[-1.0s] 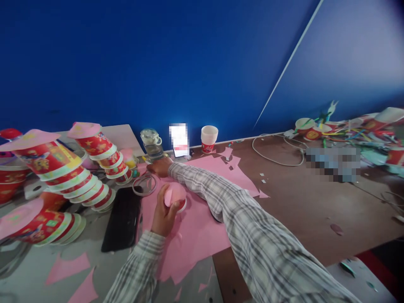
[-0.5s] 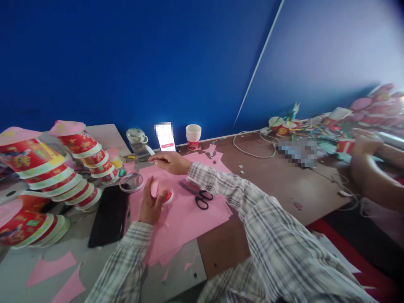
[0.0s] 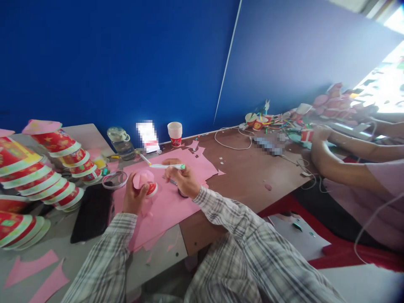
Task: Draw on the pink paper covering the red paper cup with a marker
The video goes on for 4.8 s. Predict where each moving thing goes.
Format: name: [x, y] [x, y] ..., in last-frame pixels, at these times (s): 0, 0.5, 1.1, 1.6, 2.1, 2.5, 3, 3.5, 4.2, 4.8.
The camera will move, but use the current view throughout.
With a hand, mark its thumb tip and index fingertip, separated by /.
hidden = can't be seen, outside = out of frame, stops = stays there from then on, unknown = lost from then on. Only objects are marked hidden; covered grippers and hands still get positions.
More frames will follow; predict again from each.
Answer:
white marker with green end: [168, 167] [164, 186] [161, 181] [163, 180] [160, 180] [161, 179] [160, 178] [163, 177] stops
right hand: [169, 167]/[163, 165] [158, 185]/[152, 182] [157, 182]/[152, 179] [158, 180]/[154, 178] [157, 180]/[153, 177] [158, 179]/[154, 177] [158, 180]/[153, 176] [159, 178]/[154, 175] stops

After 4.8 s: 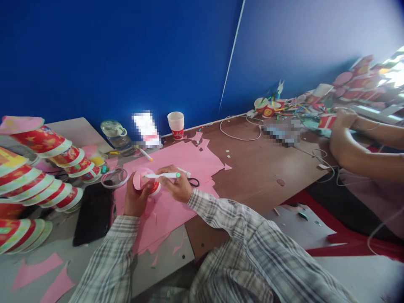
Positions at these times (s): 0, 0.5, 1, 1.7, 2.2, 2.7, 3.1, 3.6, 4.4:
right hand: [160, 177]/[155, 173] [160, 176]/[156, 172] [162, 176]/[157, 173] [163, 176]/[159, 172] [167, 173]/[163, 172] [162, 178]/[157, 176] [162, 179]/[157, 177] [163, 178]/[158, 178] [166, 173]/[163, 172]

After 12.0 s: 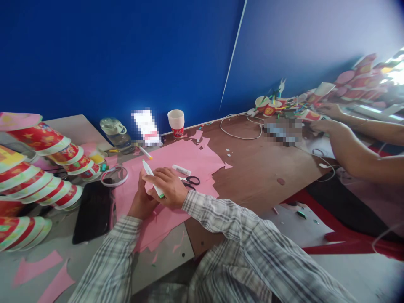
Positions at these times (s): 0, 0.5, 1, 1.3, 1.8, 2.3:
white marker with green end: [153, 179] [158, 175] [169, 171] stops
right hand: [149, 191]/[143, 177] [152, 191]/[149, 172] [161, 183]/[162, 167] [160, 181]/[161, 168] stops

